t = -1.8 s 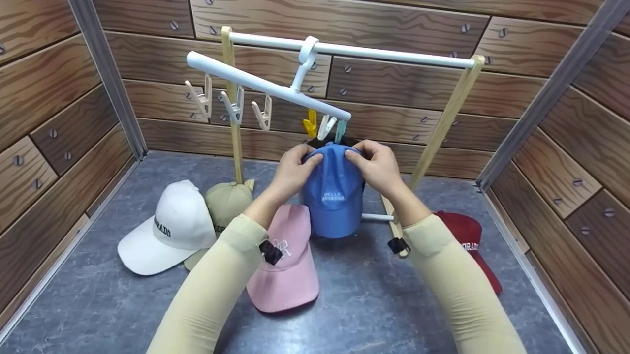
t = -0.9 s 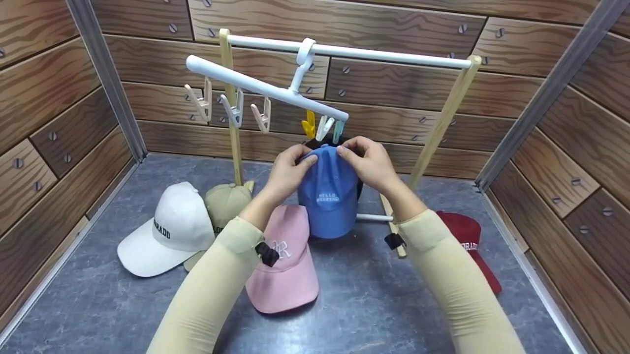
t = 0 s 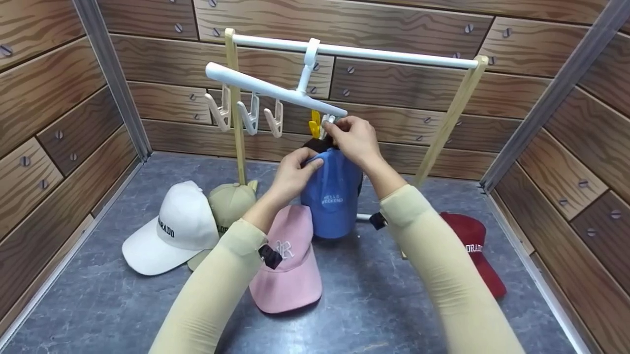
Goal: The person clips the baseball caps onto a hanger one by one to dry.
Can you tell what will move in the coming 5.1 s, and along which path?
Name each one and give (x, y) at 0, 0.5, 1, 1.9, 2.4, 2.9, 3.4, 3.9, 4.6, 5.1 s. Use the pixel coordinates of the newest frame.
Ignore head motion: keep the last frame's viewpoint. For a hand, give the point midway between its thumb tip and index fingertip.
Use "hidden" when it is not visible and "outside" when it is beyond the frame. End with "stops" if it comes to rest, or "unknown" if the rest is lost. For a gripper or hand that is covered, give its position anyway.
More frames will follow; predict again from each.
white hanger with clips: (294, 96) (294, 97) (294, 96) (309, 98) (315, 99) (318, 98) (323, 97) (322, 97) stops
right hand: (337, 132) (333, 132) (334, 129) (345, 132) (348, 133) (351, 134) (354, 136) stops

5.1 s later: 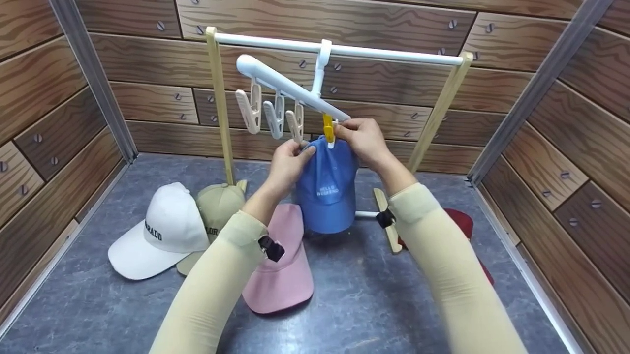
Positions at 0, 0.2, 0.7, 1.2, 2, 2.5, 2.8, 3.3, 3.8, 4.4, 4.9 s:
left hand: (324, 155) (325, 155) (319, 159) (314, 161) (310, 164) (309, 169) (310, 174) (314, 183) (322, 190) (347, 205) (374, 223)
right hand: (342, 137) (341, 137) (342, 143) (348, 150) (354, 158) (359, 165) (361, 171) (368, 182) (381, 193) (396, 205) (413, 212)

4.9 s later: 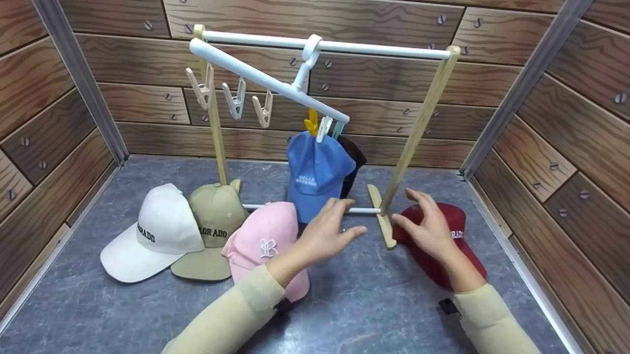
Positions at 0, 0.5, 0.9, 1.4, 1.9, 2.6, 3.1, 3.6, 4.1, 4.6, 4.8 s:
dark red baseball cap: (451, 236) (451, 236) (451, 236) (451, 236) (451, 236) (437, 242) (441, 240) (440, 241) (440, 245) (433, 251) (429, 251)
left hand: (368, 218) (387, 226) (394, 231) (401, 233) (406, 236) (415, 242) (416, 245) (417, 243) (415, 240) stops
right hand: (407, 207) (423, 209) (432, 210) (443, 210) (447, 208) (446, 211) (446, 210) (443, 210) (442, 213) (438, 217) (436, 217)

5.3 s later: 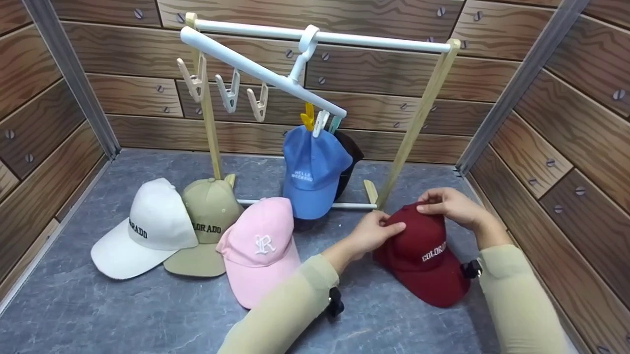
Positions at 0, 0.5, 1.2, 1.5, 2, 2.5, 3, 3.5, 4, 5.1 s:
dark red baseball cap: (421, 253) (408, 251) (389, 249) (381, 247) (365, 241) (349, 231) (341, 222) (329, 215) (320, 207) (306, 191)
left hand: (407, 229) (397, 227) (385, 222) (378, 219) (364, 213) (350, 204) (342, 194) (330, 185) (320, 178) (304, 156)
right hand: (423, 213) (414, 211) (403, 210) (398, 208) (386, 203) (374, 194) (367, 184) (354, 177) (346, 170) (328, 153)

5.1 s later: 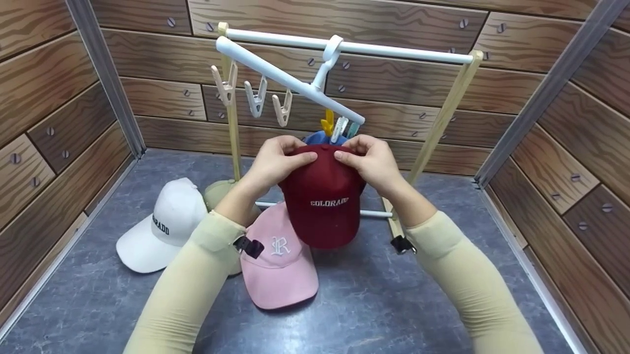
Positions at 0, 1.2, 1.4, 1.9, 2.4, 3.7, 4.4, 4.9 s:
white hanger with clips: (306, 90) (311, 93) (312, 93) (311, 92) (311, 92) (321, 93) (324, 92) (326, 93)
left hand: (323, 161) (324, 155) (325, 156) (325, 156) (325, 157) (326, 153) (326, 146) (327, 146)
right hand: (346, 159) (340, 138) (338, 131) (332, 129) (331, 125) (335, 127) (340, 130) (341, 131)

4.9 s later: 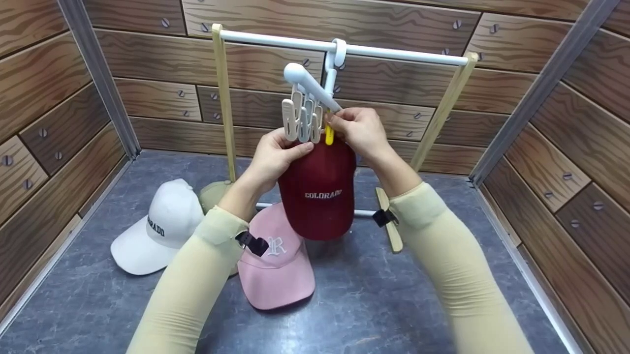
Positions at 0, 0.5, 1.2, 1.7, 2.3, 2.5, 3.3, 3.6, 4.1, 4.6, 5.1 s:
left hand: (323, 146) (324, 148) (322, 151) (317, 153) (305, 166) (302, 174) (296, 199) (291, 205) (283, 207) (278, 216) (280, 224)
right hand: (337, 131) (336, 130) (335, 128) (336, 139) (347, 152) (350, 160) (353, 187) (349, 195) (339, 206) (324, 220) (312, 230)

